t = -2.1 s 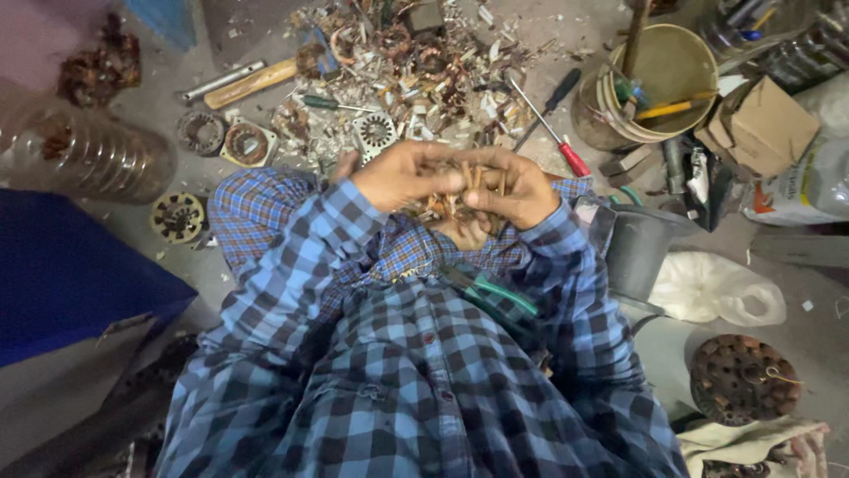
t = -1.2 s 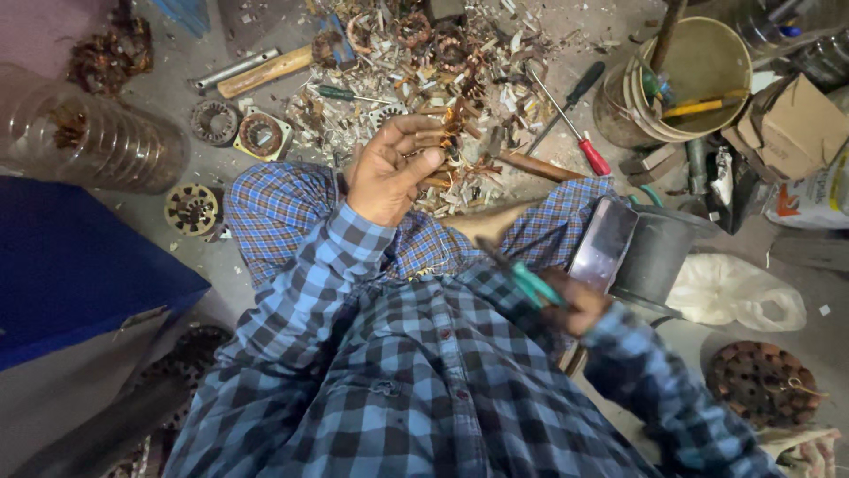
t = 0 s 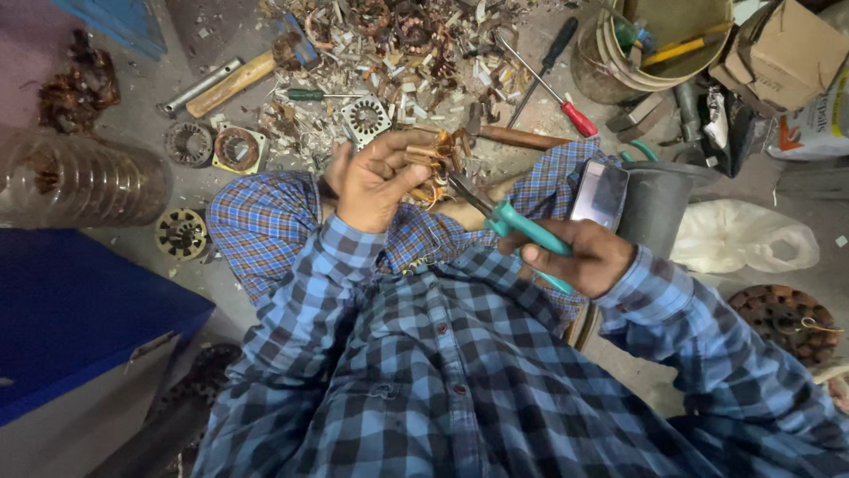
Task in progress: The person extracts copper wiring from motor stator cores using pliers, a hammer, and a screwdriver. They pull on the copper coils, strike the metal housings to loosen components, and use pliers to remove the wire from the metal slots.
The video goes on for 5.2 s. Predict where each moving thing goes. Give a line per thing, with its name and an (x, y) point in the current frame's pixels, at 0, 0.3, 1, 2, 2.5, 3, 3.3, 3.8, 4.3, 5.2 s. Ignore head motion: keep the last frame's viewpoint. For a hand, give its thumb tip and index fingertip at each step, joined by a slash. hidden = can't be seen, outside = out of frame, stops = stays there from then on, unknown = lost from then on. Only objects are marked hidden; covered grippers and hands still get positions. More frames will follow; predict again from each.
teal-handled pliers: (508, 223) (512, 226) (512, 218) (463, 231) (436, 238) (457, 232) (456, 211) (449, 243) (397, 219) (397, 219)
copper wire coil bundle: (438, 154) (440, 156) (445, 162) (422, 163) (428, 166) (427, 175) (419, 153) (405, 138) (419, 161) (431, 156)
left hand: (425, 170)/(428, 139) (427, 169)/(428, 133) (434, 169)/(439, 138) (402, 166)/(409, 164) (394, 166)/(401, 157) (434, 198)/(433, 185) (398, 151)/(401, 141) (400, 155)/(396, 120) (403, 166)/(409, 123) (425, 153)/(424, 141)
right hand: (526, 256)/(508, 247) (535, 261)/(515, 255) (534, 252)/(523, 249) (475, 256)/(483, 242) (454, 264)/(447, 265) (471, 261)/(463, 240) (476, 221)/(454, 225) (457, 271)/(469, 241) (436, 176)/(436, 153) (453, 181)/(463, 175)

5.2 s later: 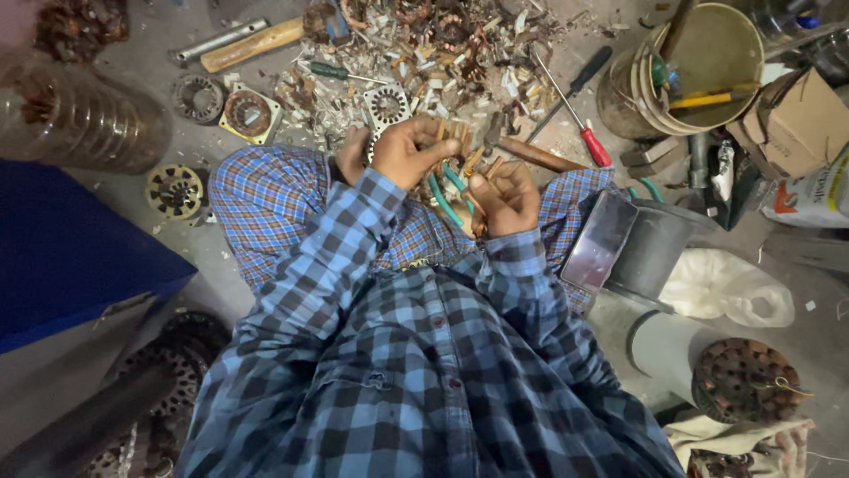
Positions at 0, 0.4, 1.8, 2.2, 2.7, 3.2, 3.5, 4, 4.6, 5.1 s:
copper wire coil bundle: (459, 149) (455, 169) (451, 178) (464, 183) (501, 142) (452, 134) (461, 151) (452, 155) (445, 160) (397, 85)
left hand: (453, 145)/(453, 133) (467, 193)/(470, 196) (452, 157)/(451, 152) (447, 177)/(451, 170) (451, 160)/(456, 144) (430, 129)/(438, 131) (443, 152)/(441, 131) (438, 154)/(445, 166) (441, 148)/(434, 166) (391, 72)/(397, 50)
right hand: (477, 178)/(488, 173) (500, 130)/(506, 122) (476, 167)/(470, 180) (503, 172)/(487, 186) (537, 126)/(505, 147) (507, 133)/(491, 121) (495, 139)/(497, 111) (519, 119)/(524, 105) (452, 172)/(454, 150) (478, 118)/(481, 98)

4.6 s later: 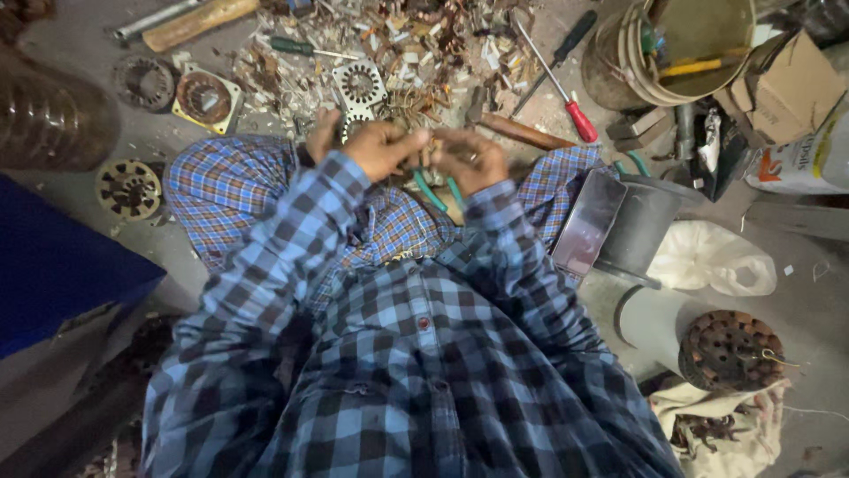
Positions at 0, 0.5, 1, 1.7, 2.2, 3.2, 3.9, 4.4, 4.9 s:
small hammer with dark wooden handle: (515, 129) (515, 129) (515, 129) (515, 129) (458, 88) (358, 51) (351, 35) (360, 53) (363, 68)
copper wire coil bundle: (430, 149) (375, 68) (205, 15) (250, 14) (280, 14) (365, 81) (355, 77) (357, 75) (360, 83)
square silver stator core: (359, 82) (359, 82) (359, 82) outside outside stops
square silver stator core: (354, 125) (354, 125) (354, 125) (319, 30) (336, 31) stops
left hand: (425, 137)/(418, 155) (369, 53)/(375, 28) outside outside (280, 12)/outside (356, 75)/(338, 70) (349, 77)/(334, 71) (354, 83)/(336, 77) (353, 85)/(335, 80)
right hand: (437, 161)/(438, 137) (464, 103)/(467, 81) (376, 132)/(361, 109) (304, 52)/(299, 14) (472, 106)/(478, 87) (399, 67)/(390, 40) (393, 57)/(382, 36) (394, 80)/(377, 66) (390, 86)/(379, 69)

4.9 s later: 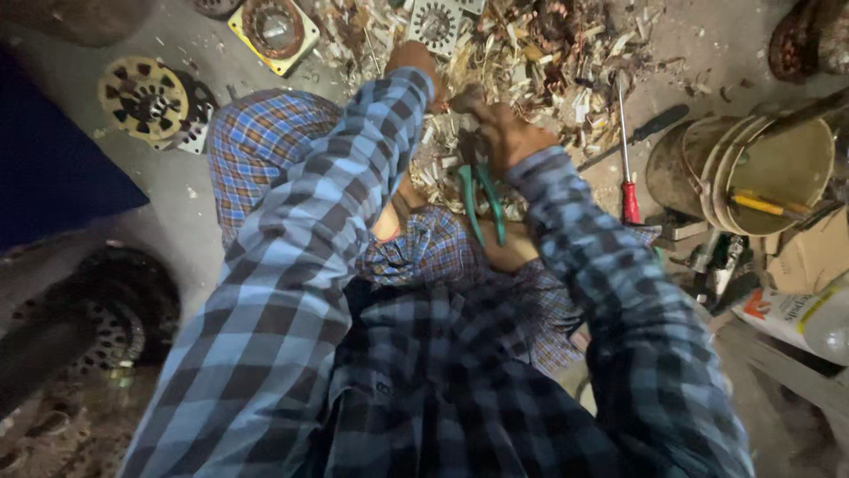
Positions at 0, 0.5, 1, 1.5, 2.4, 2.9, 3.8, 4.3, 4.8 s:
small hammer with dark wooden handle: (487, 122) (485, 127) (512, 152) (515, 166) (520, 197) (520, 197) (502, 163) (523, 113) (504, 92)
copper wire coil bundle: (442, 98) (441, 99) (479, 114) (481, 146) (483, 117) (503, 105) (443, 76) hidden hidden
left hand: (435, 98)/(418, 83) (432, 102)/(414, 89) (474, 115)/(462, 103) (481, 137)/(486, 113) (481, 102)/(482, 81) (486, 114)/(485, 88) (437, 73)/(439, 55) (421, 78)/(405, 65) (429, 82)/(403, 63)
right hand: (488, 133)/(483, 109) (484, 132)/(500, 118) (496, 164)/(517, 115) (497, 160)/(492, 137) (571, 136)/(577, 109) (523, 117)/(527, 110) (512, 198)/(510, 148) (531, 148)/(542, 123) (511, 134)/(517, 101)

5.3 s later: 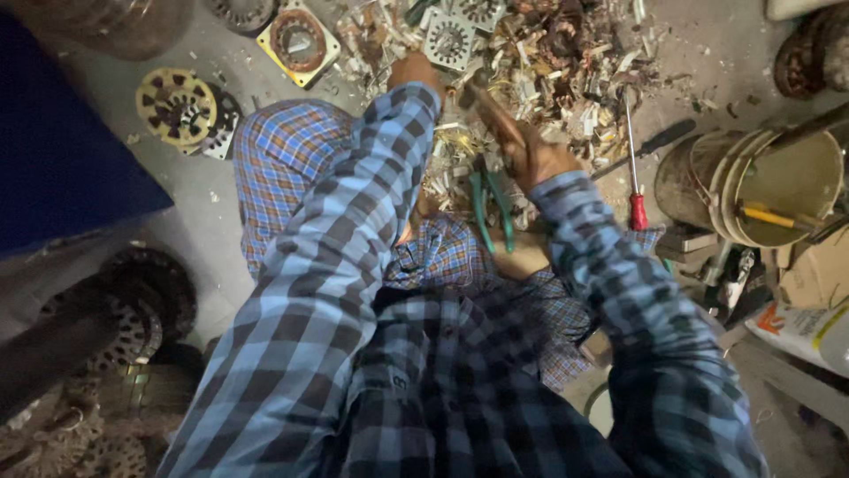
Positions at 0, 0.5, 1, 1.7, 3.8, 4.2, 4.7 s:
small hammer with dark wooden handle: (497, 119) (498, 126) (510, 118) (498, 138) (535, 184) stops
small copper wire coil piece: hidden hidden hidden hidden (584, 161) (532, 155) (508, 144)
left hand: (441, 81)/(423, 64) (437, 82)/(419, 66) (445, 86)/(426, 70) (461, 78)/(458, 65) outside (512, 172)/(516, 151) (490, 154)/(501, 141)
right hand: (512, 145)/(523, 123) (512, 143)/(529, 127) (505, 143)/(525, 129) (505, 170)/(524, 143) (554, 174)/(557, 169) (537, 164)/(544, 153) (515, 142)/(514, 143)

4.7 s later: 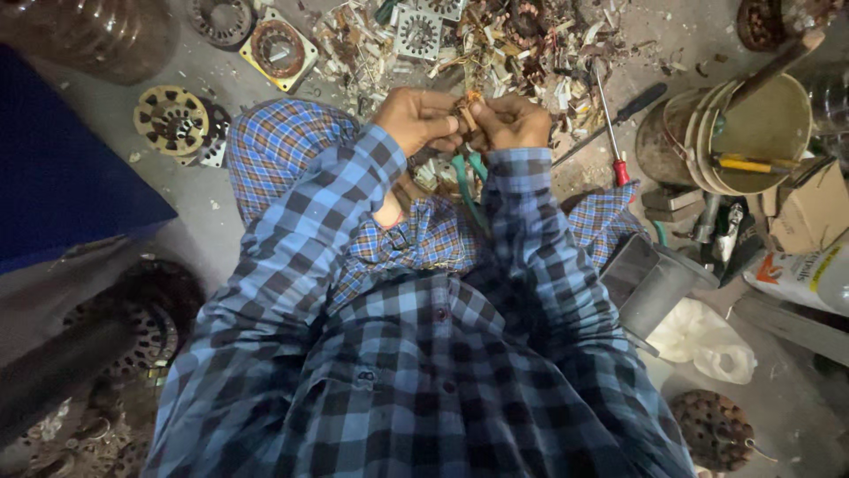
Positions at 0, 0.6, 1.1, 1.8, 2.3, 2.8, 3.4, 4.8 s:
small hammer with dark wooden handle: (475, 135) (475, 135) (475, 135) (456, 107) (476, 89) (480, 48) (473, 58) hidden
small copper wire coil piece: (468, 109) (447, 96) (462, 82) (418, 77) hidden hidden hidden (461, 121)
left hand: (453, 120)/(463, 108) (425, 91)/(436, 80) (413, 73)/(387, 71) (409, 73)/(409, 64) (411, 74)/(399, 72) (406, 75)/(398, 73) (402, 72)/(398, 68) (450, 112)/(455, 105)
right hand: (474, 105)/(474, 108) (454, 100)/(461, 108) (470, 88)/(473, 89) (481, 154)/(475, 109) (496, 114)/(500, 80) (486, 100)/(474, 66) (477, 91)/(470, 57) (469, 128)/(478, 119)

